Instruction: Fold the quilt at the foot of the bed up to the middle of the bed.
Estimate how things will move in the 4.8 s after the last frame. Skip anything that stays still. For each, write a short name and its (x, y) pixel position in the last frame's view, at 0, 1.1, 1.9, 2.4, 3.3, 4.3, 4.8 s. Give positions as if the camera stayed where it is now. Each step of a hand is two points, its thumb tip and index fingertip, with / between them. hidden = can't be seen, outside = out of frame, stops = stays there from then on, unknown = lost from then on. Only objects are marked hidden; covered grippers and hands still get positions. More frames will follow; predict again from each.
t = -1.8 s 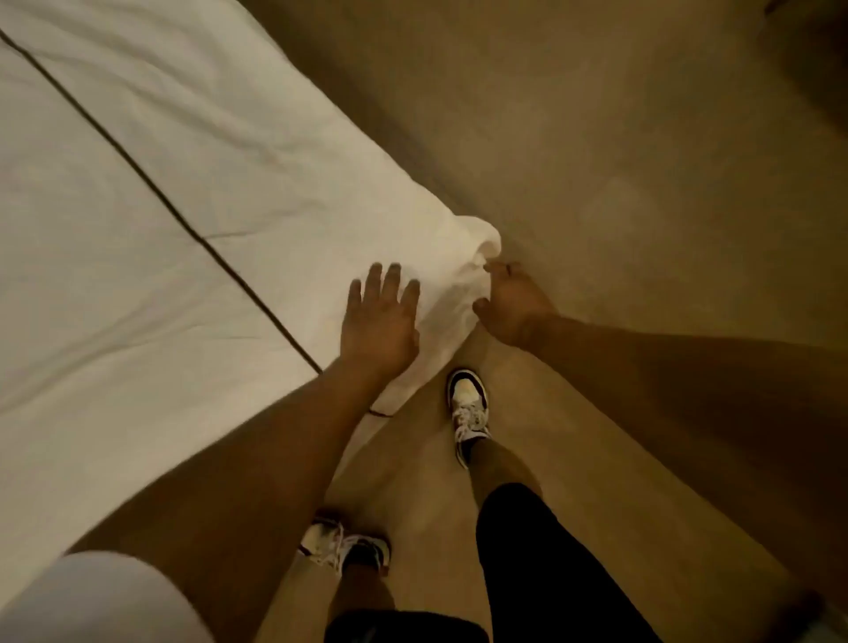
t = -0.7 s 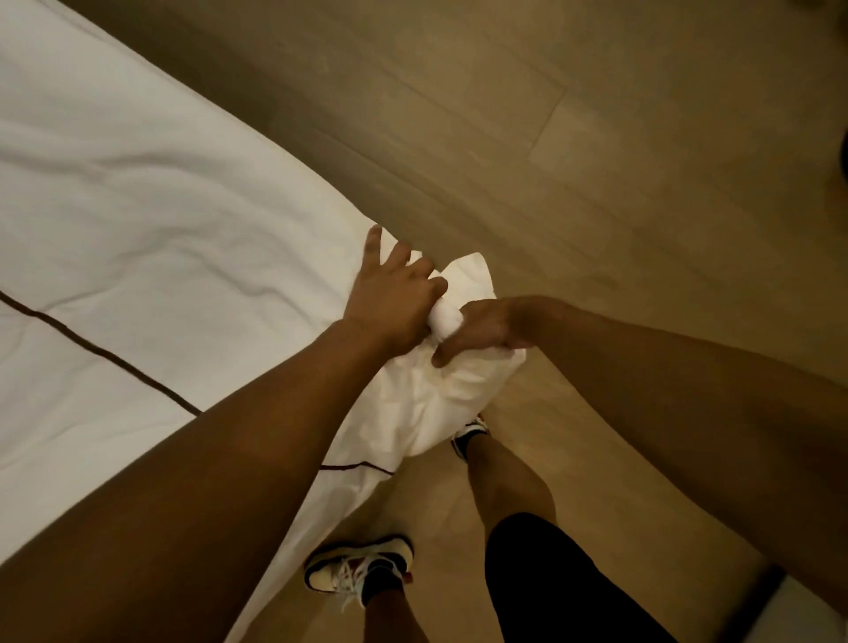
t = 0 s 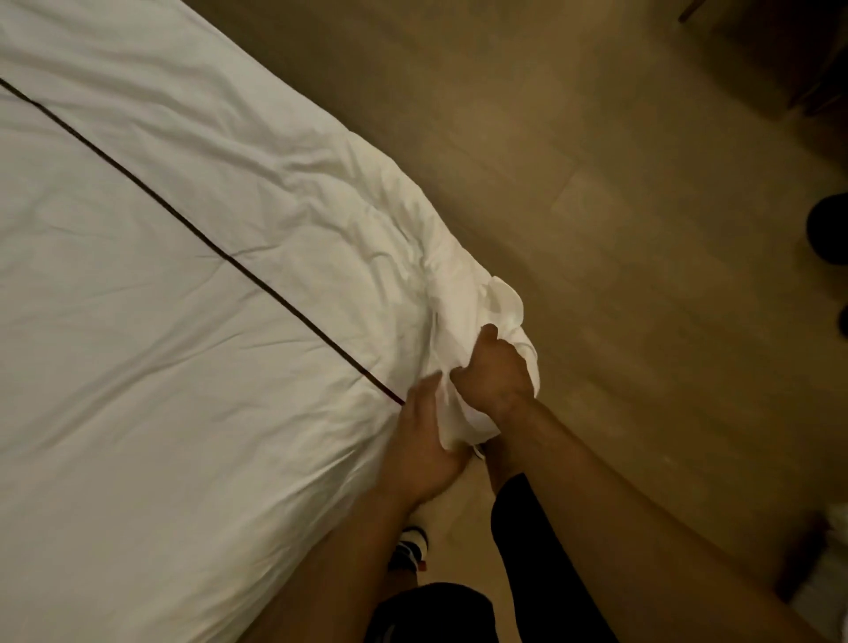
white quilt with dark stripe: (212, 305) (354, 263) (331, 242) (248, 246) outside outside outside
left hand: (475, 442)/(438, 371) (564, 341)/(545, 350) (577, 336)/(545, 343) (611, 357)/(542, 329) outside outside outside
right hand: (455, 368)/(484, 340) (641, 252)/(644, 253) (563, 291)/(539, 314) (545, 312)/(536, 298) outside outside outside

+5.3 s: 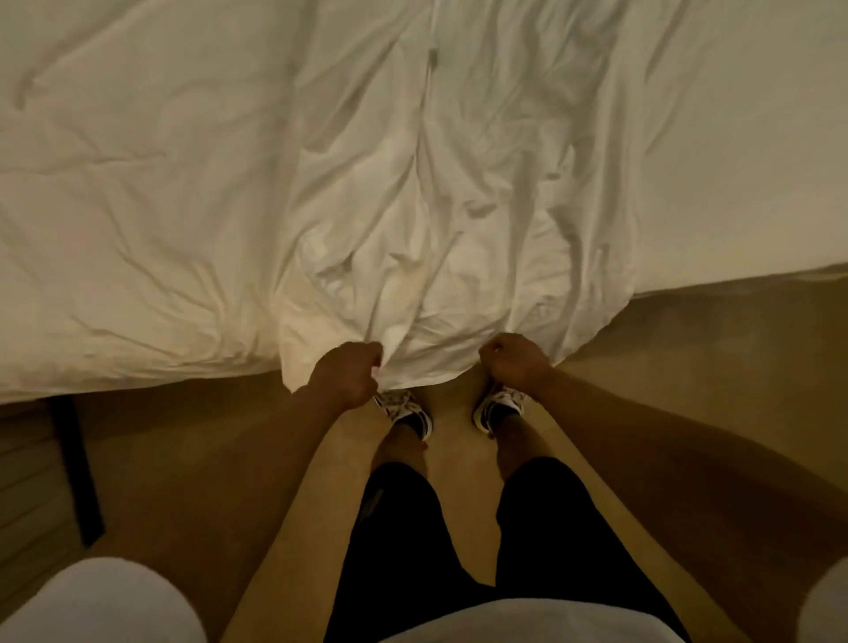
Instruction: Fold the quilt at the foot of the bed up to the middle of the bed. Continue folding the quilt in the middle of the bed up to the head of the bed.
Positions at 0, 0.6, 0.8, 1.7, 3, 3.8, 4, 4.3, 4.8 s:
white quilt with dark stripe: (344, 186) (341, 222) (336, 213) (367, 184) outside outside outside outside outside
left hand: (377, 384)/(376, 368) (459, 446)/(449, 426) (401, 360)/(380, 370) (501, 439)/(498, 416) (507, 39)/outside outside outside outside outside
right hand: (480, 348)/(482, 357) (435, 379)/(449, 361) (426, 338)/(453, 323) (476, 164)/(482, 159) (537, 28)/outside outside outside outside outside

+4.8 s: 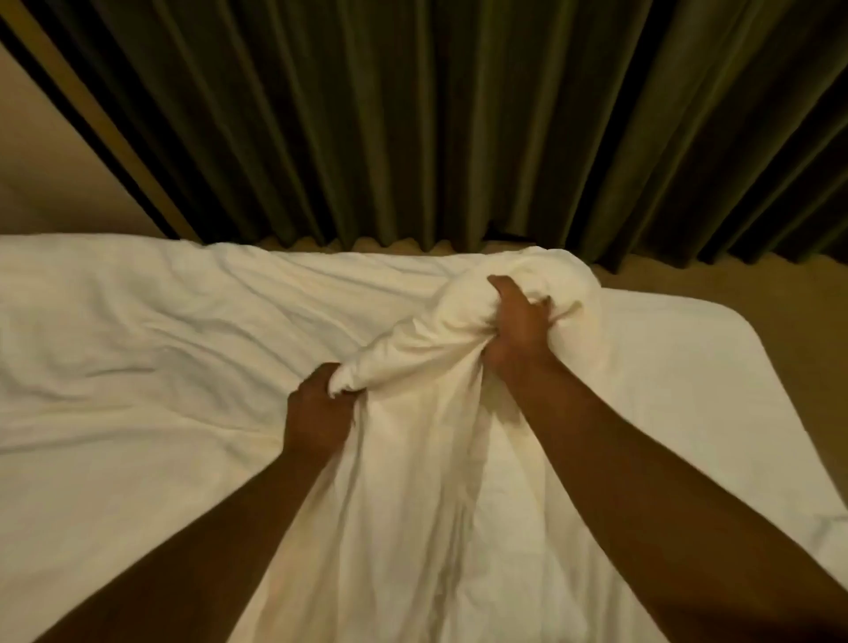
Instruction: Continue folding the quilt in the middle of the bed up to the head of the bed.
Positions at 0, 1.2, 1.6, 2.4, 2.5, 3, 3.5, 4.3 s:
white quilt with dark stripe: (384, 424) (366, 376) (362, 398) (169, 590) (181, 593) outside outside outside
left hand: (335, 380)/(332, 371) (351, 356)/(329, 327) (352, 373)/(326, 348) outside outside outside outside outside
right hand: (460, 256)/(482, 260) (378, 309)/(390, 286) (378, 450)/(380, 412) outside outside outside outside unknown

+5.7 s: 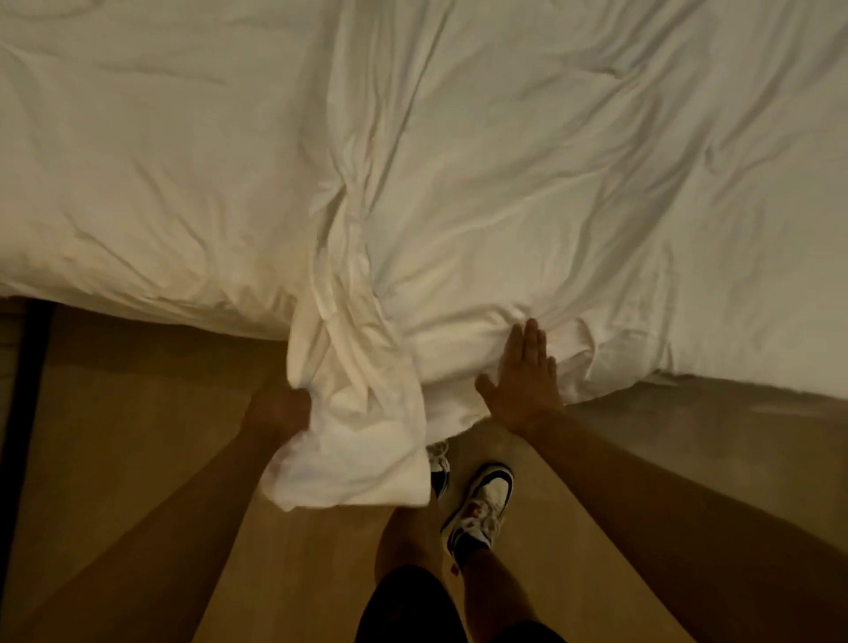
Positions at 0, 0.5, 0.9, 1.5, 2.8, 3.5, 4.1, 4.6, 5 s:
white quilt with dark stripe: (358, 199) (357, 140) (263, 82) (203, 89) outside outside (214, 32) (284, 128) (427, 121)
left hand: (314, 391)/(300, 396) (345, 398)/(311, 377) (363, 335)/(320, 301) (216, 328)/(225, 326) outside outside (182, 273)/(144, 267) (222, 321)/(213, 323) (450, 321)/(414, 309)
right hand: (478, 375)/(522, 324) (489, 415)/(511, 379) (398, 328)/(410, 273) (179, 305)/(180, 289) outside outside (115, 162)/(153, 179) (183, 208)/(214, 213) (406, 184)/(408, 190)

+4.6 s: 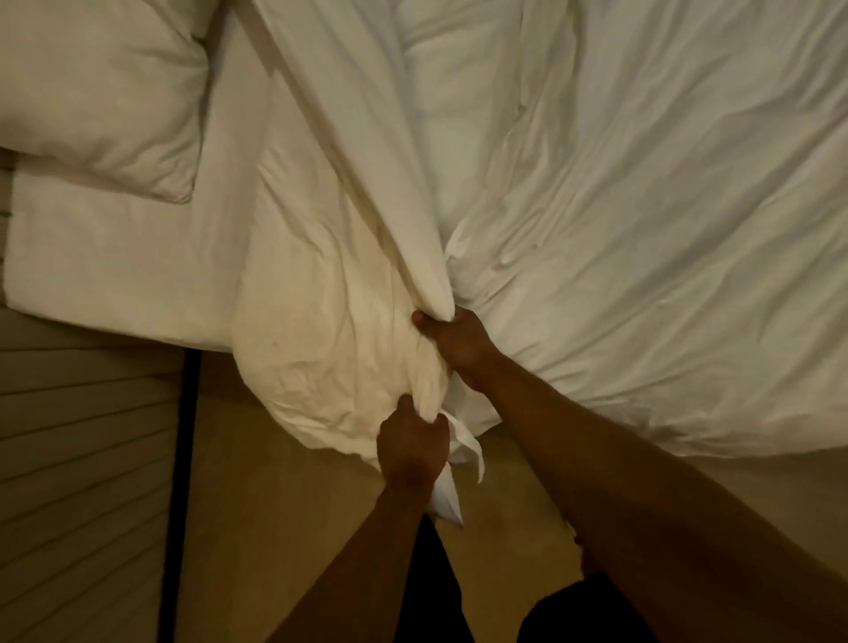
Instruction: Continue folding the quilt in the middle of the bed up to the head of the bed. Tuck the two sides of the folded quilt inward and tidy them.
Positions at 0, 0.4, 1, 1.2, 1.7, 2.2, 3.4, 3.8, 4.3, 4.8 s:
white quilt with dark stripe: (490, 225) (668, 221) (699, 256) (704, 254) (755, 175) outside outside outside outside outside
left hand: (437, 409)/(423, 408) (685, 409)/(635, 394) outside/(814, 487) (812, 456)/(771, 450) (681, 257)/(664, 202) (602, 24)/outside (583, 5)/(536, 21) outside outside outside
right hand: (410, 313)/(421, 307) (666, 292)/(644, 287) outside outside (827, 216)/outside (668, 32)/outside outside outside outside outside

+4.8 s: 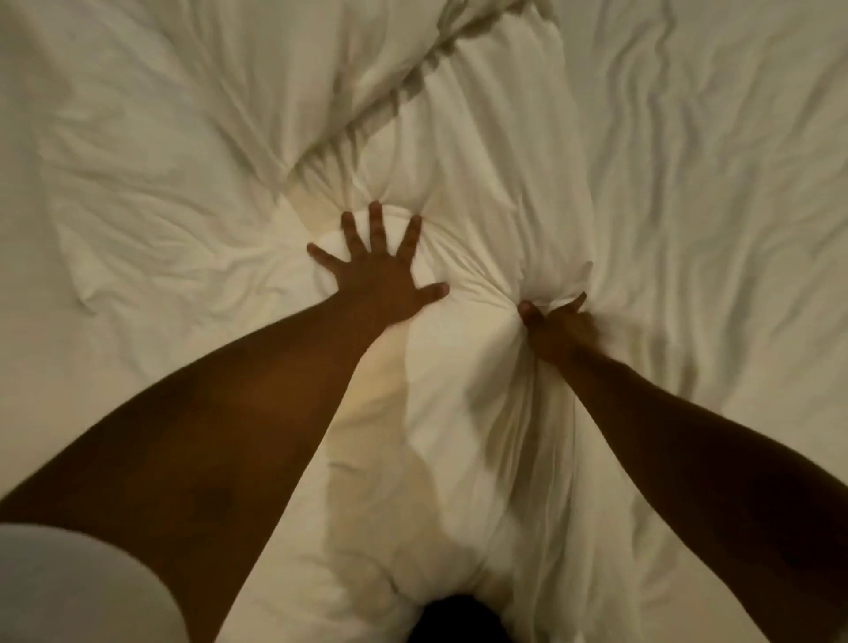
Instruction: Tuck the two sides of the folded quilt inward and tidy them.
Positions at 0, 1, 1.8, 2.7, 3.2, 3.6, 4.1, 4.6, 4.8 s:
white quilt with dark stripe: (398, 292) (314, 541) outside outside (331, 503) (309, 226) (304, 73) (319, 102) (315, 122)
left hand: (452, 283)/(415, 216) outside outside outside outside/(255, 596) (263, 274)/(219, 219) (295, 173)/(255, 126) (305, 176)/(248, 111) (300, 176)/(256, 118)
right hand: (525, 301)/(589, 296) outside outside outside (321, 593)/(327, 529) (354, 187)/(358, 125) unknown

